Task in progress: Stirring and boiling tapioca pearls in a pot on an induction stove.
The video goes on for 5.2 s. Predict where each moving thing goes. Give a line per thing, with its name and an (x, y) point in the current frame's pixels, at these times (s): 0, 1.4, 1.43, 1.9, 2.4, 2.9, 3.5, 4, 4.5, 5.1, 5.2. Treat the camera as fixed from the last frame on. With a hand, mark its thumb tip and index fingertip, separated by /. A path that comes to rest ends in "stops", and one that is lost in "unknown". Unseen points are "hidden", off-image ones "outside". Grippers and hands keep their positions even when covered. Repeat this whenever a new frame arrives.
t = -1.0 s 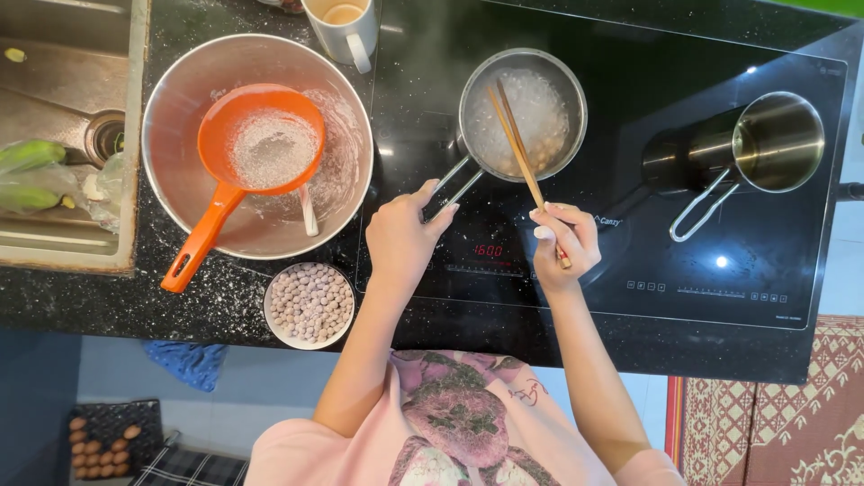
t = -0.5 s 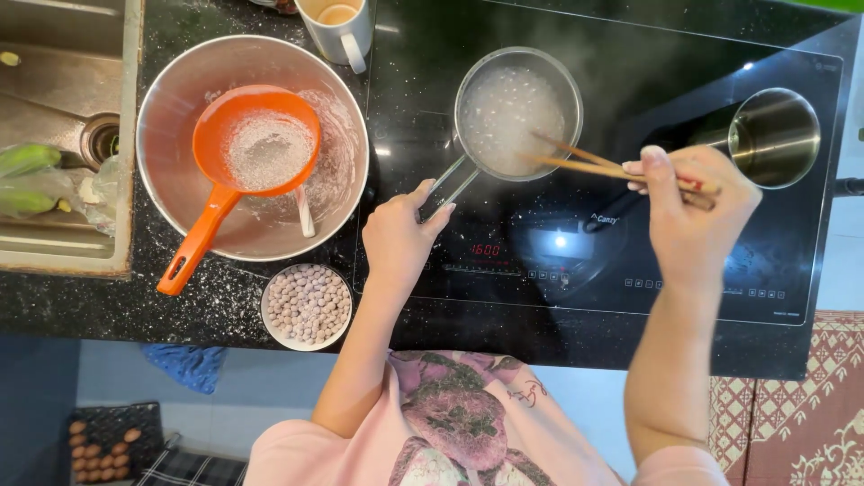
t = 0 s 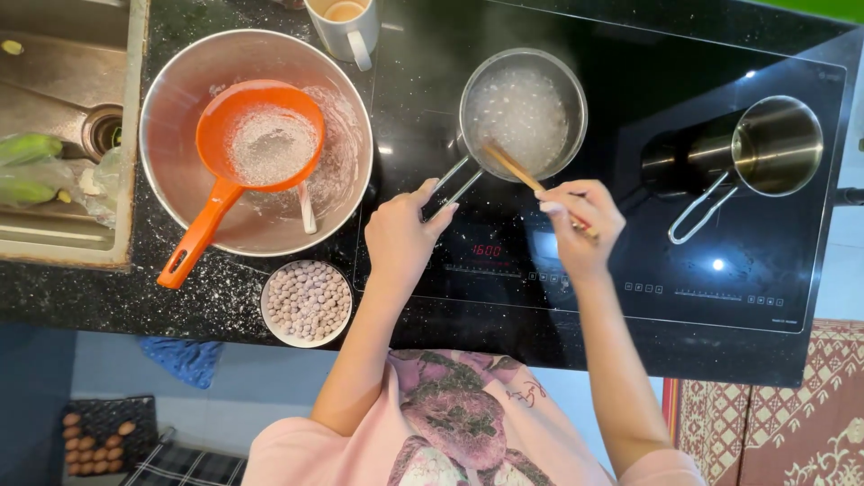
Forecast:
pair of wooden chopsticks: (539, 188) (546, 175) (543, 174) (524, 163) (526, 164) (564, 181) (603, 190) stops
small clump of brown tapioca pearls: hidden hidden hidden (505, 85) (514, 79) (539, 81) (575, 75) stops
right hand: (547, 197)/(545, 194) (542, 181)/(544, 173) (537, 185)/(540, 174) (518, 203)/(526, 192) (514, 220)/(520, 207) (571, 252)/(568, 237) (617, 282)/(613, 253) stops

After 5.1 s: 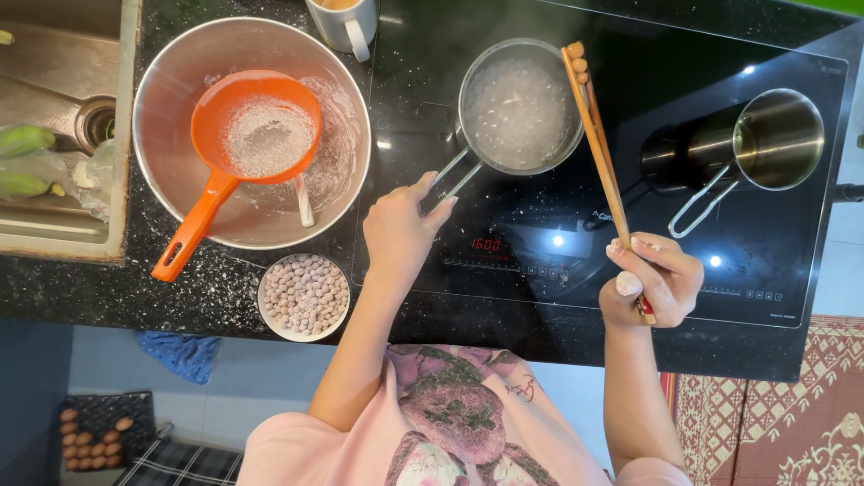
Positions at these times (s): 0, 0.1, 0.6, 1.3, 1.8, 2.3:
pair of wooden chopsticks: (607, 182) (608, 182) (618, 181) (596, 186) (590, 188) (564, 183)
small clump of brown tapioca pearls: (579, 63) (579, 64) (580, 65) (574, 69) (560, 75) (531, 96)
right hand: (623, 277)/(618, 247) (622, 277)/(618, 248) (644, 273)/(632, 244) (583, 271)/(596, 251) (585, 269)/(595, 247) (575, 243)/(573, 224)

